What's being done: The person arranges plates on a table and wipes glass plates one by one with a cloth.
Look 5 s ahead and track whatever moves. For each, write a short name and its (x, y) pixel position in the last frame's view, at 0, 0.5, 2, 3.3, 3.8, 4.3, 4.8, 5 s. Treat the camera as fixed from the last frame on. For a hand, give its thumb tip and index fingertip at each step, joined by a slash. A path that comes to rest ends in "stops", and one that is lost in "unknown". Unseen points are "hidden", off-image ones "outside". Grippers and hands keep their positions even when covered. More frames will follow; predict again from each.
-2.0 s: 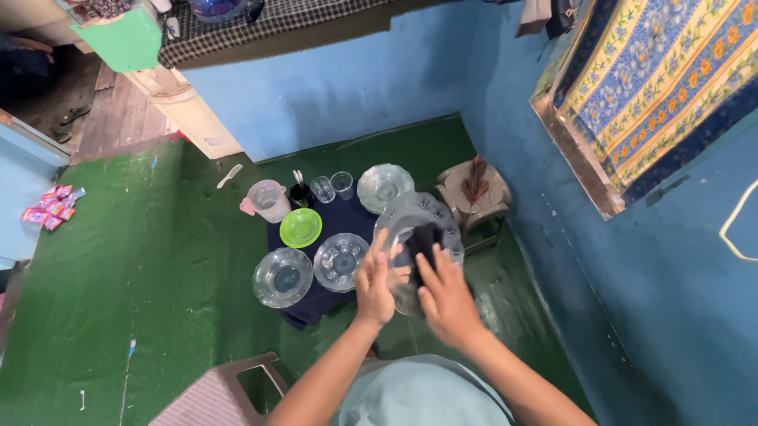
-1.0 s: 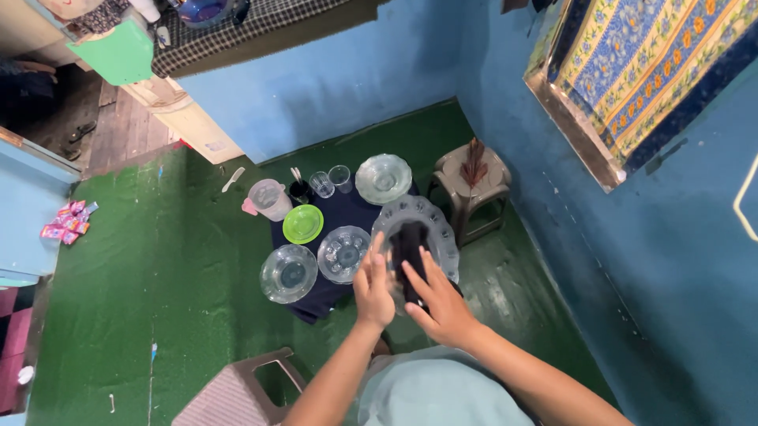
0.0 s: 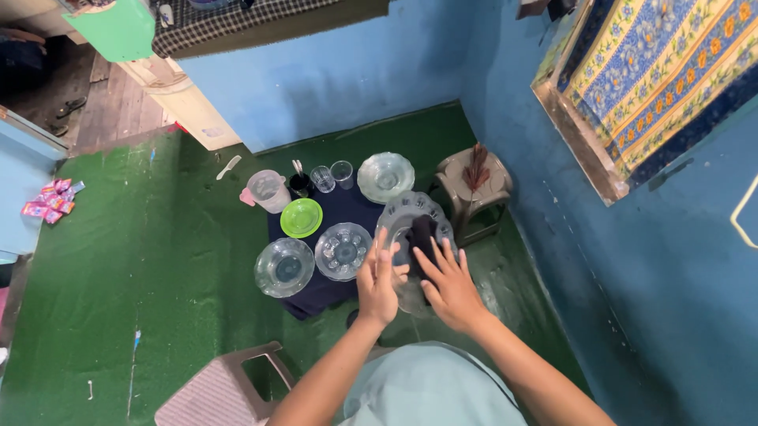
large scalloped glass plate: (416, 252) (440, 282) (430, 278) (369, 258) (377, 253) (407, 229) (398, 217) (381, 235)
black wiping cloth: (424, 243) (442, 239) (403, 263) (388, 223) (380, 215) (401, 199) (389, 188) (391, 209)
left hand: (383, 254)/(386, 235) (401, 272)/(405, 253) (396, 297)/(393, 270) (339, 256)/(347, 236) (345, 249)/(352, 232) (373, 230)/(377, 214) (366, 222)/(369, 204) (352, 230)/(356, 214)
right hand: (426, 285)/(417, 250) (433, 279)/(434, 244) (415, 310)/(400, 273) (377, 259)/(376, 225) (373, 253)/(370, 222) (398, 243)/(396, 208) (388, 231)/(385, 198) (383, 254)/(385, 222)

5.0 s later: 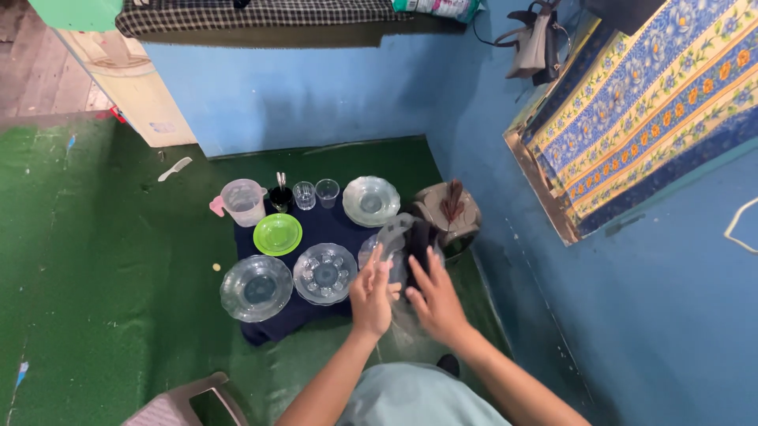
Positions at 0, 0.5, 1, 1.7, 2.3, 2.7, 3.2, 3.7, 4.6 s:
large scalloped glass plate: (407, 272) (397, 298) (408, 278) (420, 250) (409, 250) (413, 266) (431, 267) (441, 273) (443, 267)
black wiping cloth: (418, 246) (407, 267) (407, 252) (418, 243) (402, 250) (432, 231) (451, 225) (453, 227) (424, 251)
left hand: (381, 266)/(379, 248) (372, 291)/(373, 272) (377, 281)/(375, 259) (392, 255)/(386, 234) (380, 262)/(374, 237) (384, 271)/(380, 246) (400, 268)/(396, 243) (409, 273)/(405, 246) (414, 278)/(407, 253)
right hand: (408, 293)/(411, 259) (395, 305)/(397, 271) (396, 295)/(398, 258) (418, 286)/(414, 253) (401, 299)/(396, 261) (416, 275)/(419, 237) (434, 267)/(436, 228) (433, 266)/(441, 229) (420, 301)/(418, 261)

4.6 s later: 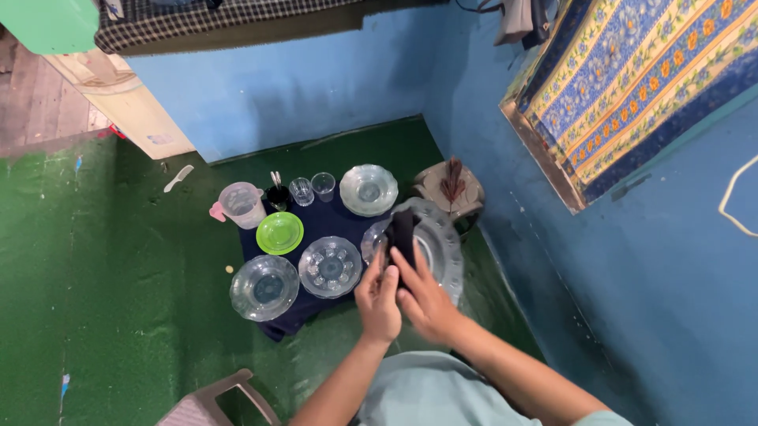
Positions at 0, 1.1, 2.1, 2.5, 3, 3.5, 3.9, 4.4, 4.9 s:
large scalloped glass plate: (423, 254) (415, 254) (399, 256) (400, 275) (366, 256) (372, 266) (378, 233) (390, 255) (372, 244)
black wiping cloth: (402, 239) (393, 239) (393, 252) (408, 234) (377, 273) (426, 221) (365, 255) (402, 239) (404, 255)
left hand: (392, 268)/(385, 242) (385, 264)/(379, 241) (369, 265)/(364, 243) (366, 270)/(363, 253) (323, 250)/(328, 242) (304, 289)/(323, 261) (318, 256)/(342, 242) (348, 266)/(375, 248) (324, 252)/(351, 231)
right hand: (401, 291)/(397, 250) (396, 288)/(391, 250) (391, 298)/(388, 263) (401, 275)/(398, 240) (408, 303)/(380, 284) (421, 251)/(428, 214) (367, 309)/(365, 252) (402, 250)/(406, 213) (400, 272)/(402, 239)

